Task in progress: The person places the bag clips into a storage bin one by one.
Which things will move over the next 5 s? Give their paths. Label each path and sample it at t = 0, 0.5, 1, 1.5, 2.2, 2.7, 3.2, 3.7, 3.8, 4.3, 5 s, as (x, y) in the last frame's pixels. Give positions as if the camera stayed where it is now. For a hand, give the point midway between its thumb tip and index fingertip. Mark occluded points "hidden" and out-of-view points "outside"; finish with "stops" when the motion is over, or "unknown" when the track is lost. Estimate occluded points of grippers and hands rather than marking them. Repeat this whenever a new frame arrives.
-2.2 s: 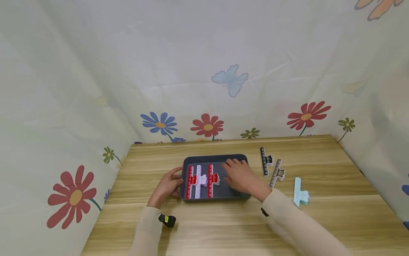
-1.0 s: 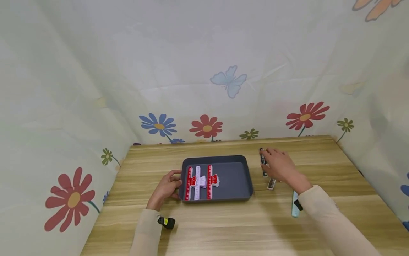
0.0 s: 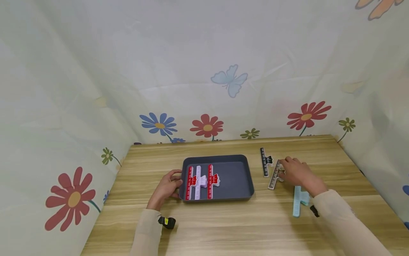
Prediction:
translucent gray-brown bag clip: (277, 175) (277, 175) (276, 174) (276, 174) (278, 172) (274, 166) (266, 164) (256, 168) (253, 171) (243, 177) (231, 178)
right hand: (273, 167) (275, 174) (275, 174) (274, 173) (277, 171) (273, 166) (266, 165) (256, 168) (254, 170) (243, 175) (230, 176)

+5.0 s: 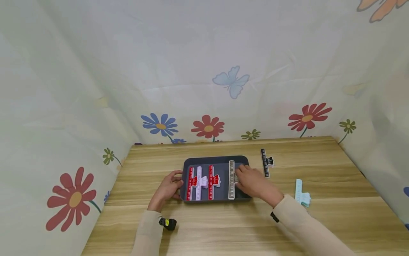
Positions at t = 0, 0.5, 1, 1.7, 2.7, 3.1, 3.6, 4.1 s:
translucent gray-brown bag clip: (233, 179) (228, 179) (225, 182) stops
right hand: (231, 177) (227, 176) (223, 179) (219, 179) (224, 174) (231, 169) (251, 168) (267, 173)

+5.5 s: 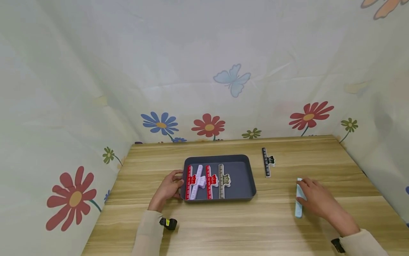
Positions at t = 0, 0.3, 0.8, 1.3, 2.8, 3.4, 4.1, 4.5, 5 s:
light blue bag clip: (300, 198) (299, 197) (298, 196) (298, 198) (299, 193) (289, 189) (278, 184) (275, 182) (265, 179)
right hand: (291, 189) (292, 190) (294, 191) (299, 194) (295, 191) (287, 185) (275, 177) (269, 173) (261, 170)

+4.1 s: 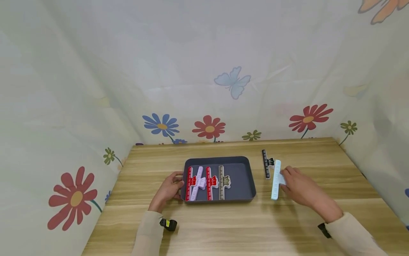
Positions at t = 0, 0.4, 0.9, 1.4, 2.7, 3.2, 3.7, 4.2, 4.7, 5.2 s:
light blue bag clip: (277, 179) (271, 176) (263, 174) (258, 175) (239, 179) (234, 181) stops
right hand: (275, 178) (269, 174) (261, 172) (256, 172) (237, 176) (233, 178) (232, 179) (229, 178) (227, 176) (231, 171)

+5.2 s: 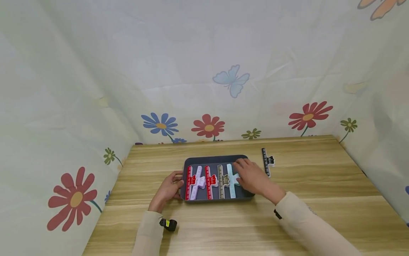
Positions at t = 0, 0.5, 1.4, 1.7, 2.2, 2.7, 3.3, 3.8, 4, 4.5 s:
right hand: (230, 170) (240, 164) (258, 156) (261, 156) (263, 157) stops

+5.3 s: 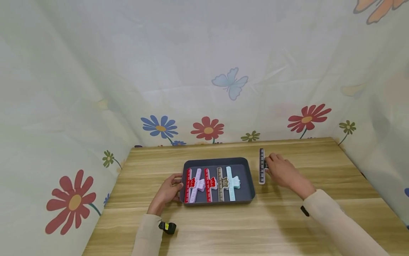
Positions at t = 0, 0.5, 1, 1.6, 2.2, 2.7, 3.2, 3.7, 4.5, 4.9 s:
black bag clip: (263, 166) (258, 167) (252, 171) (246, 179) (243, 180) (242, 180) (243, 178) (243, 178) (239, 180) (239, 182)
right hand: (260, 164) (255, 165) (249, 169) (244, 175) (242, 176) (240, 175) (239, 173) (239, 172) (237, 174) (236, 177)

